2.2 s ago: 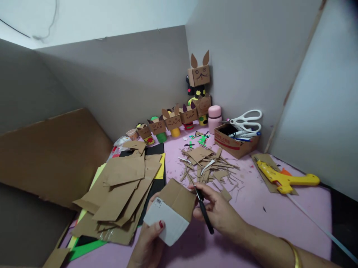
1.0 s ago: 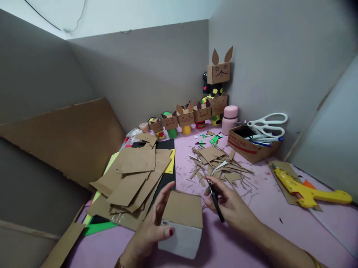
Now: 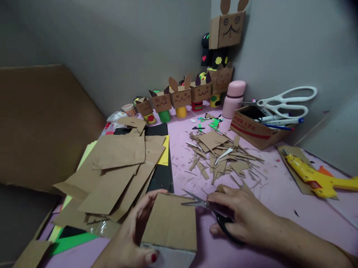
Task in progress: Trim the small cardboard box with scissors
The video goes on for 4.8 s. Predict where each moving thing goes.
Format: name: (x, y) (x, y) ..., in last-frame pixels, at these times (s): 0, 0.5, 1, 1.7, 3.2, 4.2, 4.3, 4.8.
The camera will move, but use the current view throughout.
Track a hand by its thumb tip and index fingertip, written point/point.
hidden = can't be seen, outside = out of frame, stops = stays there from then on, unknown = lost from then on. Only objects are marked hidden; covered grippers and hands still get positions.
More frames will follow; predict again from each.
small cardboard box: (170, 231) (173, 231) (173, 232) (174, 232) (176, 239) stops
black-handled scissors: (211, 208) (211, 209) (213, 209) (213, 209) (206, 213) stops
left hand: (160, 257)/(163, 196) (162, 259)/(169, 196) (156, 263)/(167, 197) (158, 266)/(169, 196) outside/(172, 204) outside/(175, 208) stops
right hand: (213, 230)/(208, 210) (211, 228)/(212, 213) (213, 224)/(214, 213) (214, 226)/(215, 215) (217, 230)/(199, 215) (209, 226)/(200, 220) (208, 226)/(197, 219) (213, 225)/(197, 216)

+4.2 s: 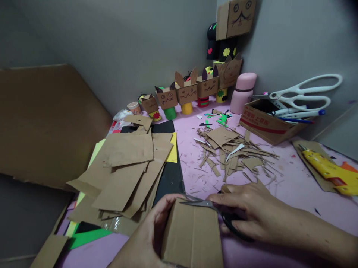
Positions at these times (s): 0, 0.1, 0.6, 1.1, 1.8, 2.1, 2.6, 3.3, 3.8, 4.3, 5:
right hand: (224, 223)/(214, 217) (223, 223)/(211, 215) (227, 221)/(210, 212) (230, 218)/(212, 211) (235, 224)/(207, 210) (235, 221)/(207, 210) (240, 224)/(210, 214) (236, 222)/(211, 214) (236, 225)/(208, 215) (236, 224)/(211, 219) (238, 225)/(213, 221)

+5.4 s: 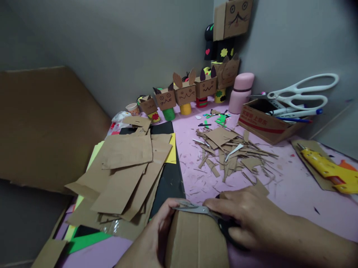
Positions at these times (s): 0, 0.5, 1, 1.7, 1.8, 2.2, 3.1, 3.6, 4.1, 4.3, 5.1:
small cardboard box: (197, 240) (196, 238) (194, 234) (192, 238) (194, 239) (197, 239) (199, 240) (199, 240) (197, 239) (193, 238) (188, 236)
black-handled scissors: (214, 214) (214, 210) (224, 208) (227, 217) (227, 217) (225, 218) (223, 219) (223, 219) (222, 208) (225, 208) (230, 210)
left hand: outside/(192, 212) outside/(190, 209) outside/(189, 200) outside/(182, 207) outside/(187, 209) outside/(192, 208) outside/(194, 218) outside/(194, 216) outside/(191, 210) outside/(189, 208) outside/(178, 198)
right hand: (237, 227)/(209, 215) (229, 225)/(216, 227) (236, 232)/(218, 214) (241, 246)/(229, 238) (238, 243)/(231, 239) (235, 237)/(228, 235) (243, 232)/(223, 230) (243, 232)/(224, 230) (230, 226)/(220, 223) (231, 231)/(222, 219) (243, 226)/(232, 224)

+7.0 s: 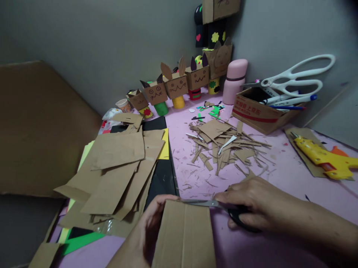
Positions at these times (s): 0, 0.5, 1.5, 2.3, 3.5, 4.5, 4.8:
small cardboard box: (184, 237) (185, 237) (187, 239) (188, 239) (189, 243) stops
black-handled scissors: (221, 206) (220, 207) (212, 206) (212, 208) (207, 209) stops
left hand: outside/(179, 203) outside/(178, 202) outside/(179, 204) outside/(180, 207) outside/(184, 207) stops
right hand: (230, 221)/(224, 218) (229, 220)/(215, 212) (231, 215)/(207, 211) (229, 218)/(211, 217) (227, 221)/(206, 225) (227, 231)/(206, 221) (228, 226)/(204, 223)

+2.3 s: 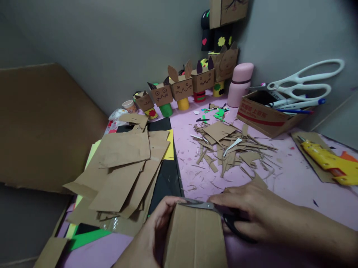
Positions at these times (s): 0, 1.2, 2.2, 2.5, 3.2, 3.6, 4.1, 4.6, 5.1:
small cardboard box: (195, 238) (196, 242) (196, 241) (197, 242) (187, 232) (191, 232) stops
black-handled scissors: (218, 209) (213, 210) (215, 213) (215, 211) (227, 195) (229, 206) stops
left hand: outside/(186, 206) outside/(191, 207) outside/(189, 209) outside/(190, 209) outside/(169, 198) outside/(177, 199) outside/(177, 199) outside/(185, 201) outside/(186, 201)
right hand: (235, 220)/(217, 218) (234, 223)/(212, 225) (234, 233)/(212, 222) (235, 228)/(210, 223) (241, 211)/(220, 203) (246, 220)/(223, 213) (243, 219)/(226, 219) (244, 219)/(229, 222) (243, 216)/(229, 218)

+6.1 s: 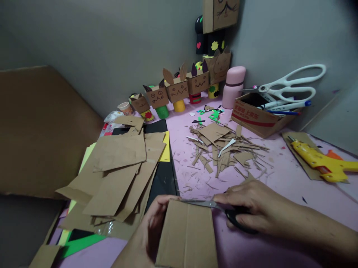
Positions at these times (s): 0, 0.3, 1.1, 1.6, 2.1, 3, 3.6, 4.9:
small cardboard box: (187, 237) (187, 237) (188, 238) (189, 238) (190, 239) (191, 241) stops
black-handled scissors: (220, 206) (220, 206) (219, 208) (217, 208) (214, 208) (212, 211) stops
right hand: (234, 217)/(217, 219) (234, 215)/(213, 216) (233, 217)/(214, 217) (232, 217)/(207, 212) (231, 217)/(209, 215) (230, 220)/(208, 215) (226, 222)/(203, 214) (230, 222)/(202, 213)

